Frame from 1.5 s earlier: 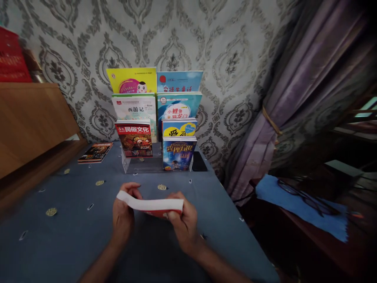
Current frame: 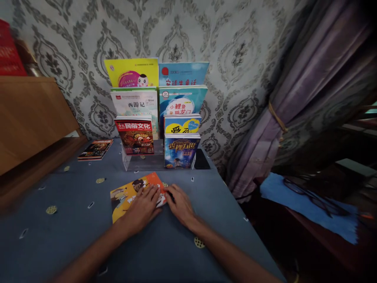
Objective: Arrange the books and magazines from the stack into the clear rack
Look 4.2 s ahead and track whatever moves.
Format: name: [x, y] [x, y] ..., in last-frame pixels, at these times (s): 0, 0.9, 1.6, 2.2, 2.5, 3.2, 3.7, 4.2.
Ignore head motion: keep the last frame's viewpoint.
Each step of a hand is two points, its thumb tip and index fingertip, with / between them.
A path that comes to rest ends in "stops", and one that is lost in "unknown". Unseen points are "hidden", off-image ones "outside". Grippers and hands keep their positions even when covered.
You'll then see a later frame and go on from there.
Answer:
orange and yellow storybook: [137, 198] [136, 196] [136, 196] [138, 202] [145, 198] [147, 195] stops
left hand: [160, 208]/[162, 192] [159, 200]/[160, 194] [159, 201]/[161, 196] [134, 192]/[136, 185] [136, 201]/[132, 198] [160, 221]/[159, 203] [160, 217]/[161, 206] [162, 218]/[162, 203]
right hand: [166, 193]/[161, 193] [166, 190]/[162, 195] [166, 191]/[161, 195] [159, 204]/[157, 205] [161, 197]/[157, 190] [163, 191]/[158, 186] stops

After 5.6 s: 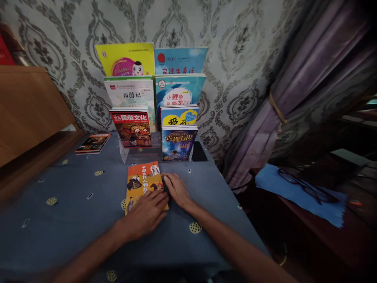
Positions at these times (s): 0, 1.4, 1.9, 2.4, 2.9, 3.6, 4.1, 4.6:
orange and yellow storybook: [145, 186] [146, 189] [145, 190] [146, 188] [145, 188] [145, 187] [147, 178] [144, 178]
left hand: [166, 212]/[171, 199] [133, 175]/[135, 168] [137, 190]/[138, 177] [142, 207]/[145, 188] [137, 192]/[136, 179] [136, 171]/[137, 174] [133, 160]/[141, 165] [130, 159]/[139, 164]
right hand: [165, 177]/[159, 175] [147, 173]/[147, 165] [148, 173]/[147, 165] [150, 181]/[148, 171] [153, 192]/[151, 180] [155, 187]/[154, 174] [158, 173]/[161, 165] [158, 165]/[153, 167]

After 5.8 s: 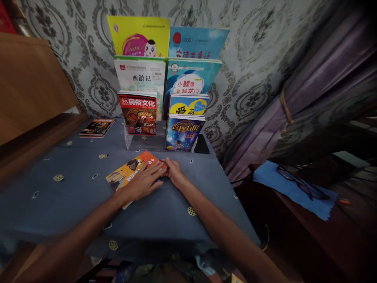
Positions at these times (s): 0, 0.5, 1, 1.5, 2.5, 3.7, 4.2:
left hand: [162, 182]/[167, 171] [139, 167]/[142, 161] [155, 180]/[155, 171] [155, 180]/[154, 174] [152, 183]/[151, 176] [134, 190]/[138, 182] [135, 185]/[137, 181]
right hand: [163, 156]/[160, 161] [158, 163]/[156, 163] [162, 161]/[162, 170] [174, 160]/[167, 162] [168, 167]/[161, 167] [153, 169]/[147, 166] [143, 187]/[139, 178]

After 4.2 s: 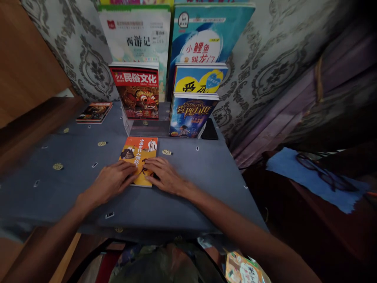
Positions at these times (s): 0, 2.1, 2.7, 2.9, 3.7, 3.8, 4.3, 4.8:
orange and yellow storybook: [138, 160] [131, 164] [136, 180] [134, 174] [135, 132] [136, 126] [136, 111] [141, 114]
left hand: [137, 175]/[139, 170] [109, 159]/[120, 160] [117, 170]/[119, 161] [119, 166]/[119, 154] [126, 131]/[123, 119] [124, 124]/[122, 114] [121, 105]/[123, 105] [126, 109]/[124, 106]
right hand: [145, 177]/[141, 168] [159, 173]/[151, 166] [158, 190]/[153, 174] [155, 184]/[152, 165] [153, 140]/[149, 128] [154, 135]/[150, 124] [153, 114]/[154, 109] [153, 122]/[159, 105]

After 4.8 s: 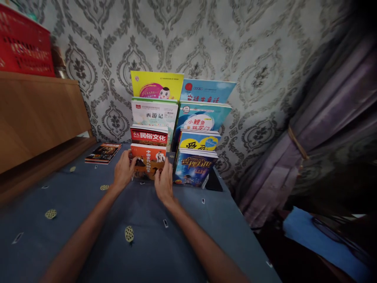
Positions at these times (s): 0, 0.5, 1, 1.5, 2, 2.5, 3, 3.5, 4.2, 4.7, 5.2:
left hand: [136, 157]/[134, 154] [134, 158]/[135, 154] [134, 158]/[135, 154] [135, 158]/[135, 149] [136, 158]/[135, 149] [132, 158]/[134, 151] [128, 158]/[134, 156] [117, 159]/[120, 160] unknown
right hand: [159, 170]/[165, 156] [159, 170]/[165, 155] [159, 170]/[164, 155] [160, 172]/[164, 156] [160, 173]/[164, 156] [162, 173]/[164, 160] [160, 174]/[164, 161] [153, 192]/[158, 177] [150, 200]/[149, 186] [149, 198]/[147, 187] [150, 197]/[146, 188]

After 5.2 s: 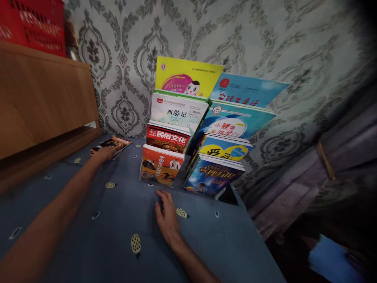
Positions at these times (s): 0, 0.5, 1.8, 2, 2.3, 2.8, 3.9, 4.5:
dark animal book with lion cover: [112, 146] [105, 163] [108, 213] [118, 224] [147, 232] [160, 236] [158, 233] [161, 235]
left hand: [116, 158]/[122, 147] [105, 173]/[114, 167] [118, 200]/[121, 186] [129, 210]/[132, 194] [156, 215]/[157, 199] [164, 214]/[165, 200] [167, 219]/[179, 207] [166, 241]/[185, 239]
right hand: [158, 203]/[155, 192] [157, 204]/[152, 194] [156, 204]/[150, 196] [157, 207]/[150, 199] [165, 213]/[157, 203] [170, 215]/[161, 200] [187, 212]/[180, 195] [186, 212]/[179, 196]

